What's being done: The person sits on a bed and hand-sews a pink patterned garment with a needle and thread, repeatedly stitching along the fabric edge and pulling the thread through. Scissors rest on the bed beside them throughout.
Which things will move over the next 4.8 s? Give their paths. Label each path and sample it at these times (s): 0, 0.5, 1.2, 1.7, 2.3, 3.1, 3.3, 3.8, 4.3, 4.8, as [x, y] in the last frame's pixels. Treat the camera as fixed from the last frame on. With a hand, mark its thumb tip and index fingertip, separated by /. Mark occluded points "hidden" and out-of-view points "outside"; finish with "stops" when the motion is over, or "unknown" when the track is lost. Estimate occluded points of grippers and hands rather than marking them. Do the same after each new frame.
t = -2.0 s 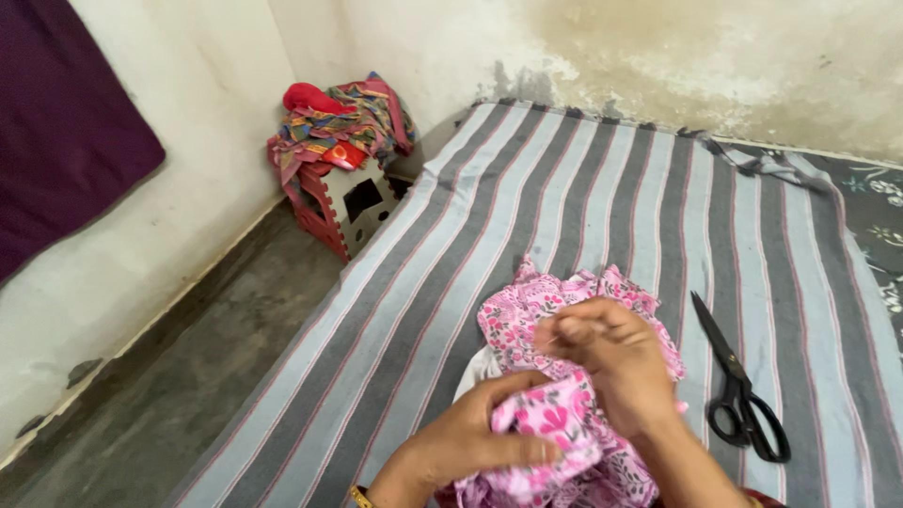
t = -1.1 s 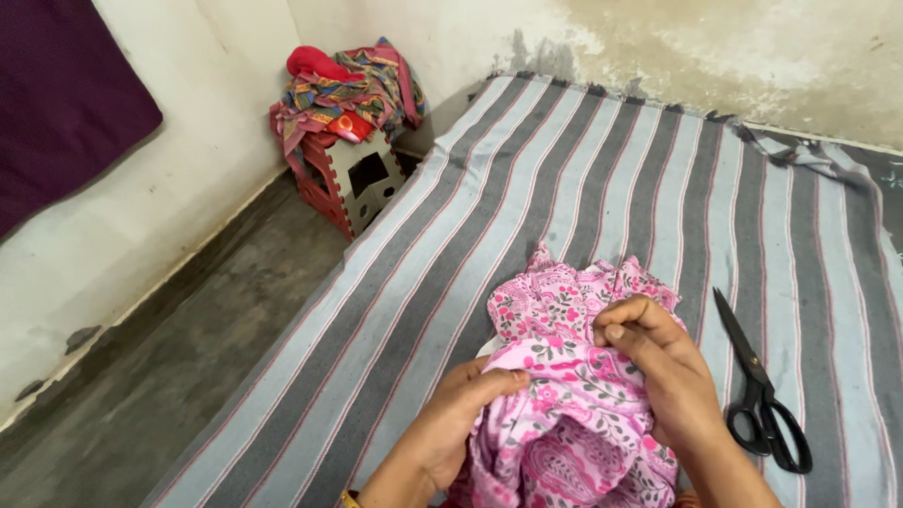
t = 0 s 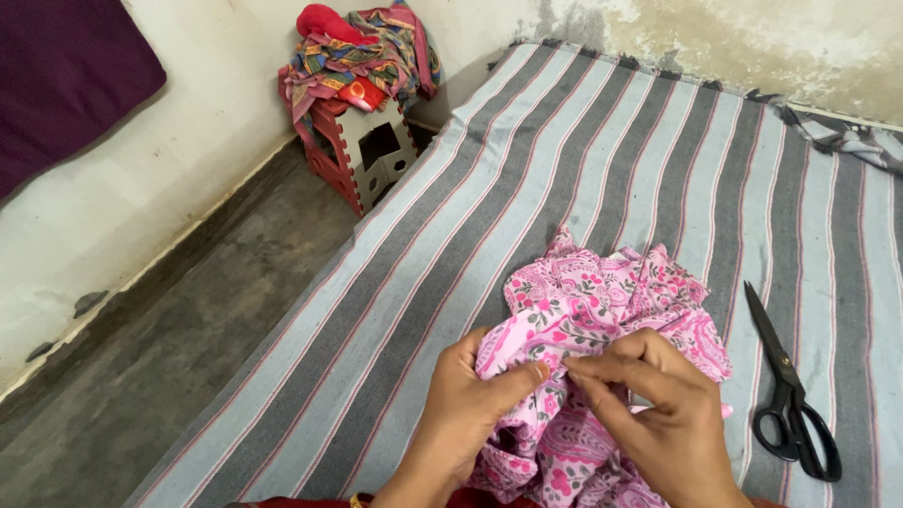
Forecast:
pink floral garment: [586, 346] [584, 346] [583, 342] [584, 338] [583, 342] [569, 355] [573, 345] [577, 328] [586, 331] [604, 330]
sewing needle with thread: [562, 360] [563, 363] [560, 367] [562, 369] [572, 389] [571, 389] [567, 391] [561, 377] hidden hidden
left hand: [542, 368]/[537, 347] [545, 372]/[534, 356] [544, 376]/[527, 372] [549, 373]/[531, 367] [551, 391]/[558, 358] [550, 387]/[560, 375] [547, 387]/[561, 378] [542, 380]/[556, 364] [537, 365]/[545, 355] [533, 361]/[543, 352]
right hand: [583, 383]/[576, 358] [583, 385]/[574, 361] [580, 385]/[573, 364] [583, 382]/[573, 364] [592, 392]/[583, 383] [592, 394]/[579, 385] [586, 395]/[577, 389] [581, 384]/[577, 353] [561, 382]/[553, 364] [556, 377]/[544, 365]

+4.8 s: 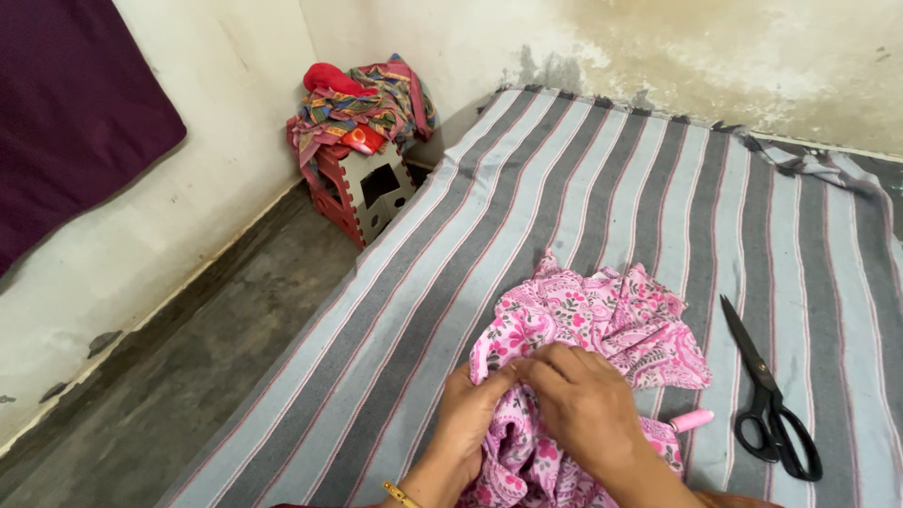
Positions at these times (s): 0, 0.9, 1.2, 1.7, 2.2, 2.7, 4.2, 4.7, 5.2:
pink floral garment: [576, 336] [567, 341] [560, 339] [562, 336] [566, 348] [568, 358] [544, 387] [551, 393] [558, 335]
sewing needle with thread: hidden [514, 381] [534, 372] [513, 389] [509, 385] [505, 401] hidden [564, 337] [528, 361]
left hand: [514, 368]/[523, 360] [499, 348]/[506, 341] [499, 347]/[500, 336] [498, 350]/[499, 338] [507, 353]/[509, 348] [488, 344]/[486, 350] [426, 323]/[425, 320] [466, 328]/[467, 321] [511, 351]/[509, 350]
right hand: [533, 379]/[521, 368] [522, 386]/[536, 373] [546, 375]/[544, 382] [525, 395]/[532, 371] [530, 389]/[513, 390] [522, 406]/[512, 414] [725, 302]/[700, 300] [580, 350]/[572, 336] [537, 369]/[537, 353]

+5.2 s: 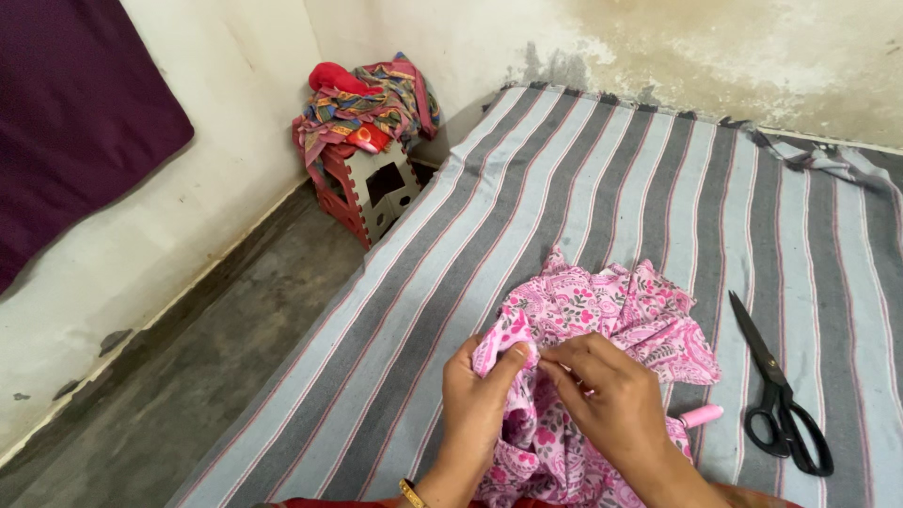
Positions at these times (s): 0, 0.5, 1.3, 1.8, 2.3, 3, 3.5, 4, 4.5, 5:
pink floral garment: [567, 332] [553, 396] [573, 396] [566, 404] [572, 391] [568, 387] [569, 389] [562, 387] [558, 365] [558, 365]
sewing needle with thread: [538, 357] [547, 373] [541, 356] [546, 371] [617, 343] [693, 313] [697, 315] [677, 306] [587, 369] [694, 309]
left hand: [520, 348]/[518, 347] [519, 346]/[516, 349] [520, 344]/[519, 348] [496, 332]/[496, 335] [474, 324]/[474, 321] [466, 320]/[467, 318] [459, 320]/[461, 315] [444, 317]/[439, 313] [591, 405]/[587, 364] [385, 287]/[407, 288]
right hand: [547, 365]/[546, 350] [559, 383]/[555, 387] [581, 353]/[566, 369] [569, 354]/[568, 377] [639, 327]/[632, 349] [720, 298]/[710, 323] [727, 299]/[717, 325] [722, 307]/[704, 320] [610, 373]/[597, 379] [711, 309]/[696, 309]

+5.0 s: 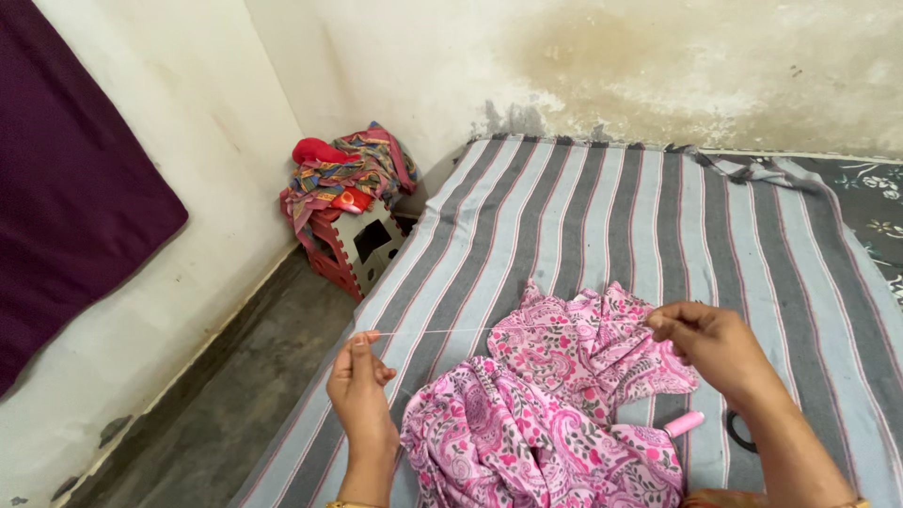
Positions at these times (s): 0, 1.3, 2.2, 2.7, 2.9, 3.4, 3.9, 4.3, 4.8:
pink floral garment: [547, 402] [547, 402] [547, 402] [524, 404] [528, 407] [559, 379] [557, 380] [564, 369] [562, 369]
sewing needle with thread: [638, 323] [671, 366] [564, 368] hidden hidden hidden hidden hidden hidden
left hand: [360, 336]/[381, 334] [469, 459]/[463, 461] [408, 400]/[379, 385] [460, 400]/[458, 392] [467, 399]/[447, 347] [470, 416]/[461, 354] [488, 402]/[480, 358] [509, 405]/[504, 366] [488, 391]/[482, 351]
right hand: [658, 321]/[647, 323] [693, 349]/[684, 346] [574, 376]/[568, 364] [529, 429]/[547, 414] [545, 408]/[546, 402] [692, 314]/[686, 305] [670, 289]/[670, 281] [719, 289]/[715, 282] [704, 283]/[706, 274]

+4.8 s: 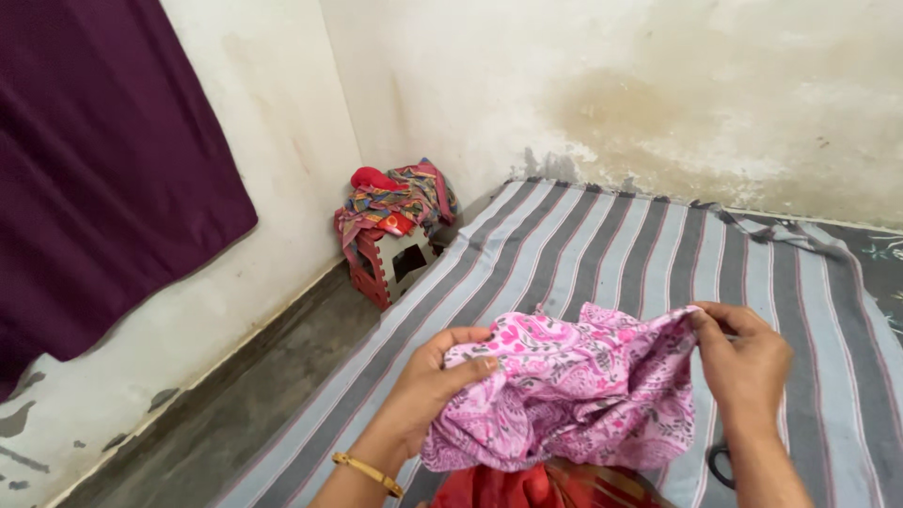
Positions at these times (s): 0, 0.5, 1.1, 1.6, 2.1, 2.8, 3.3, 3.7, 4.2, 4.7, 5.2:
pink floral garment: [567, 384] [562, 360] [553, 374] [542, 368] [537, 362] [535, 360] [538, 362] [538, 363] [537, 360] [531, 357] [527, 358]
sewing needle with thread: hidden [657, 301] [526, 341] [543, 363] [526, 386] [525, 389] [522, 389] [516, 386] stops
left hand: [490, 363]/[492, 336] [505, 381]/[508, 337] [522, 396]/[526, 361] [507, 382]/[503, 351] [503, 380]/[498, 346] [504, 383]/[498, 347] [503, 390]/[493, 345] [503, 391]/[489, 339] [502, 385]/[492, 348] [505, 382]/[488, 345] [503, 383]/[485, 345]
right hand: [698, 311]/[702, 305] [674, 319]/[667, 308] [545, 341]/[540, 342] [557, 367]/[554, 366] [542, 397]/[537, 381] [545, 403]/[537, 383] [541, 402]/[531, 384] [533, 397]/[528, 382] stops

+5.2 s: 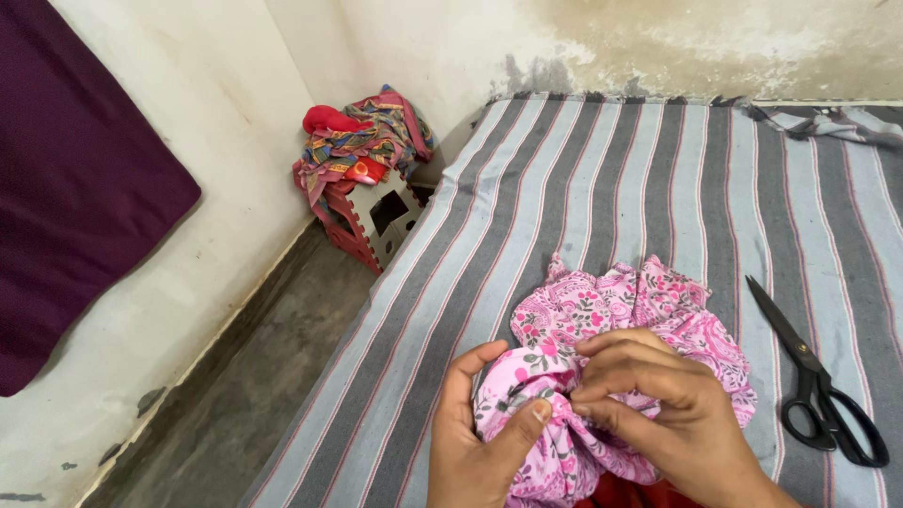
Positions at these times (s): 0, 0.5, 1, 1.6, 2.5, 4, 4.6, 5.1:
pink floral garment: [571, 364] [598, 331] [604, 336] [580, 379] [621, 343] [579, 380] [606, 334] [589, 344]
sewing needle with thread: [567, 401] [552, 389] [542, 391] [580, 349] [538, 384] [686, 292] [542, 373] [557, 377]
left hand: [545, 405]/[509, 348] [538, 393]/[490, 341] [536, 393]/[493, 345] [522, 377]/[477, 335] [529, 382]/[488, 339] [442, 351]/[422, 329] [525, 386]/[495, 338] [531, 389]/[498, 339]
right hand: [586, 415]/[585, 399] [577, 410]/[563, 389] [557, 399]/[551, 384] [586, 356]/[588, 340] [550, 393]/[550, 379] [762, 272]/[759, 262] [587, 391]/[580, 368] [587, 399]/[574, 372]

